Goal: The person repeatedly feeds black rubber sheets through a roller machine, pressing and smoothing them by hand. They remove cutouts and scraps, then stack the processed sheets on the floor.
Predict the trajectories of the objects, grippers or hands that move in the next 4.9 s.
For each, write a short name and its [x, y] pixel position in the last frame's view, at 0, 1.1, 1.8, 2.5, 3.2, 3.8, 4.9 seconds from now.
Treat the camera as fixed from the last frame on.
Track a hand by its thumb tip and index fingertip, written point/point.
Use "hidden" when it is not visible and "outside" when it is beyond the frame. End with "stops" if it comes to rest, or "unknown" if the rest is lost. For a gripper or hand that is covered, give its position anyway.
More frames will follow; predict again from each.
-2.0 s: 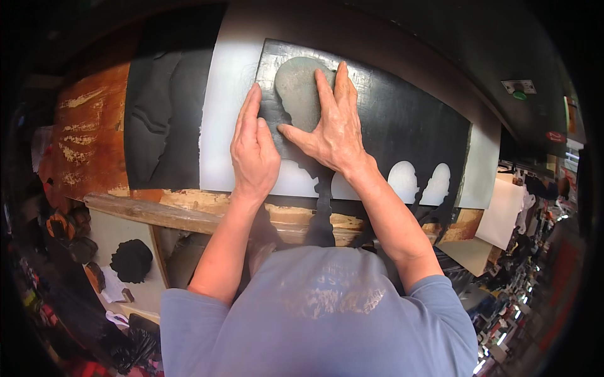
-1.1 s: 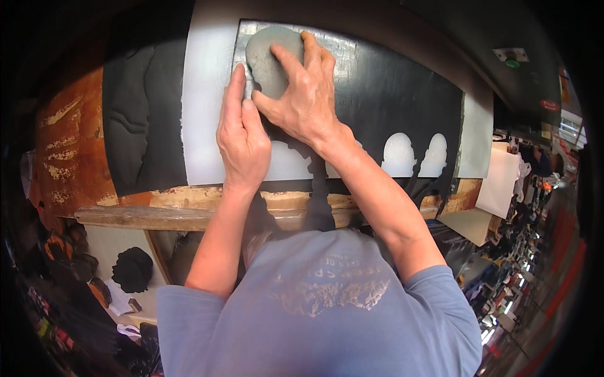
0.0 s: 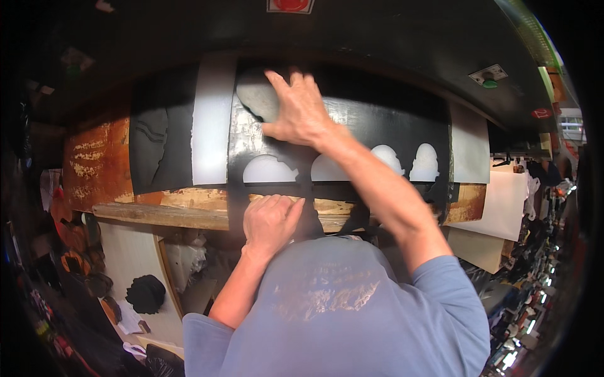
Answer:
grey sole-shaped cutting die: [260, 96] [275, 112] [273, 114] [267, 121] [262, 127] [346, 116] [333, 120]
left hand: [298, 202]/[288, 210] [250, 144]/[246, 117] [292, 202]/[289, 203] [292, 192]/[286, 185] [244, 147]/[242, 125] [247, 136]/[245, 108] [309, 196]/[312, 195]
right hand: [272, 124]/[268, 75] [283, 148]/[267, 108] [477, 106]/[469, 110] [397, 161]/[396, 169] [265, 147]/[276, 99] [344, 150]/[352, 109] [487, 113]/[481, 116]

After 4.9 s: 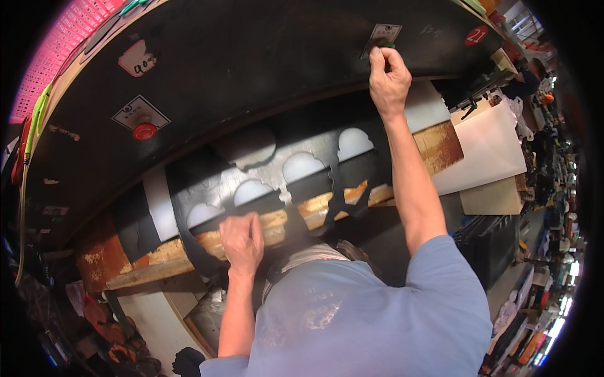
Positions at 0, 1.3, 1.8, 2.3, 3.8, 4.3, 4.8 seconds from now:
grey sole-shaped cutting die: [245, 147] [233, 163] [262, 123] [285, 131] hidden [281, 133] [321, 98]
left hand: [255, 219]/[254, 217] [227, 201]/[225, 190] [228, 179]/[212, 157] [225, 182]/[216, 163] [286, 204]/[282, 198] [269, 182]/[263, 170] [269, 169]/[257, 144]
right hand: [371, 55]/[370, 62] [236, 182]/[234, 142] [277, 162]/[268, 114] [304, 164]/[293, 126] [341, 157]/[345, 160] [282, 152]/[290, 115] [330, 130]/[329, 91]

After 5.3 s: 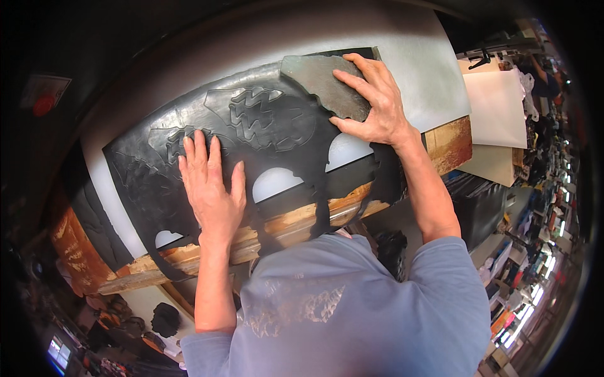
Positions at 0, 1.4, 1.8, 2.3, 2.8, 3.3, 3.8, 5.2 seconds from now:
grey sole-shaped cutting die: [326, 85] hidden hidden hidden hidden [376, 131] [329, 111] [397, 124]
bunch of black rubber sole cutouts: [146, 184] [146, 184] [146, 184] [146, 184] [146, 184] [146, 184] [146, 184] [163, 204]
left hand: [235, 166]/[215, 137] [245, 201]/[243, 201] [208, 176]/[199, 175] [238, 177]/[225, 177] [273, 213]/[267, 203] [308, 234]/[307, 225] [208, 234]/[192, 225] [131, 193]/[140, 185]
right hand: [339, 116]/[337, 75] [403, 97]/[404, 100] [354, 136]/[358, 140] [333, 137]/[344, 131] [333, 179]/[351, 160] [377, 197]/[393, 188] [330, 137]/[339, 84] [160, 224]/[145, 193]

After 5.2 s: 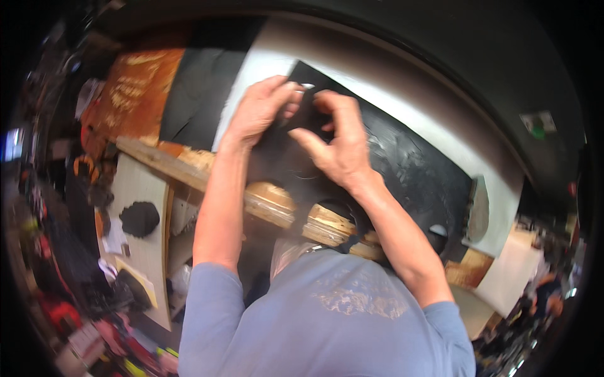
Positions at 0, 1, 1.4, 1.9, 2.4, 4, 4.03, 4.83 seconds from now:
bunch of black rubber sole cutouts: [297, 123] [383, 166] [369, 145] [375, 150] [454, 195] [462, 199] [463, 199] [483, 221]
left hand: [298, 88]/[305, 91] [332, 132]/[320, 119] [341, 118]/[332, 109] [353, 114]/[354, 104] [366, 154]/[364, 147] [438, 161]/[432, 163] [442, 163]/[435, 163] [435, 171]/[426, 155]
right hand: [299, 131]/[320, 100] [379, 148]/[394, 143] [361, 129]/[371, 106] [358, 140]/[367, 114] [446, 175]/[453, 168] [445, 181]/[453, 160] [445, 181]/[453, 158] [491, 208]/[501, 205]

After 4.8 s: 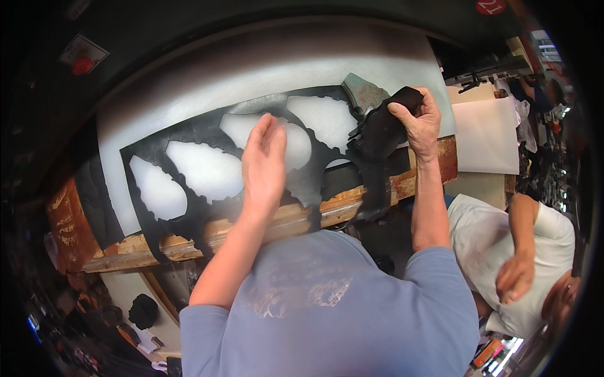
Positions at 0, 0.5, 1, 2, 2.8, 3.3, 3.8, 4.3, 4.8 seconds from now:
grey sole-shaped cutting die: [365, 94] [366, 96] [369, 104] [387, 109] [387, 109] [387, 109] [387, 109] [371, 104] [415, 102]
black rubber sheet with cutouts: [241, 165] [241, 165] [241, 165] [241, 165] [241, 165] [241, 165] [243, 198] [269, 183] [260, 177]
bunch of black rubber sole cutouts: [385, 127] [333, 114] [328, 114] [268, 141] [141, 314] [153, 305] [142, 312] [142, 312] hidden
left hand: [281, 126]/[272, 115] [341, 114]/[341, 114] [330, 115]/[332, 109] [262, 149]/[270, 145] [139, 319]/[139, 318] [147, 314]/[151, 318] [139, 192]/[120, 179] [133, 197]/[117, 183] [134, 184]/[118, 176]
right hand: [387, 106]/[399, 94] [368, 104]/[366, 77] [377, 141]/[365, 91] [295, 144]/[290, 125] [314, 96]/[313, 82] [321, 97]/[316, 83] [288, 114]/[300, 89] [365, 122]/[385, 91] [333, 161]/[346, 138]

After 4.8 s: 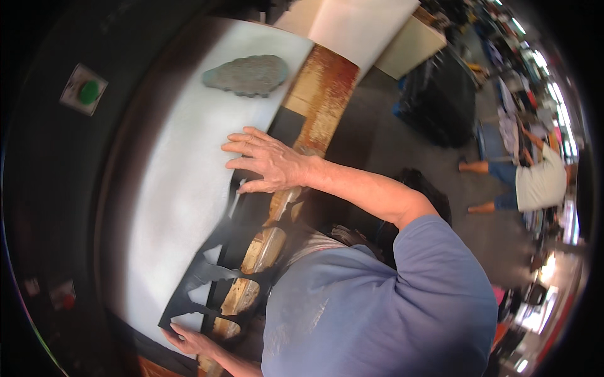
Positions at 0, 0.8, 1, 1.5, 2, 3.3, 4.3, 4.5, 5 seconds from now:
black rubber sheet with cutouts: [231, 240] [328, 181] [412, 143] [423, 226] [414, 226] stops
left hand: [171, 324]/[159, 328] [354, 154]/[348, 155] [464, 158]/[459, 154] [432, 266]/[439, 265] [421, 189]/[418, 189] [404, 137]/[400, 137] [395, 165]/[391, 167] [392, 162]/[389, 156] [399, 163]/[395, 158]
right hand: [243, 189]/[231, 165] [457, 194]/[452, 183] [505, 200]/[501, 204] [457, 293]/[460, 289] [371, 251]/[369, 255] [404, 216]/[400, 217] [417, 227]/[415, 228] [430, 214]/[428, 214] [422, 221]/[419, 223]

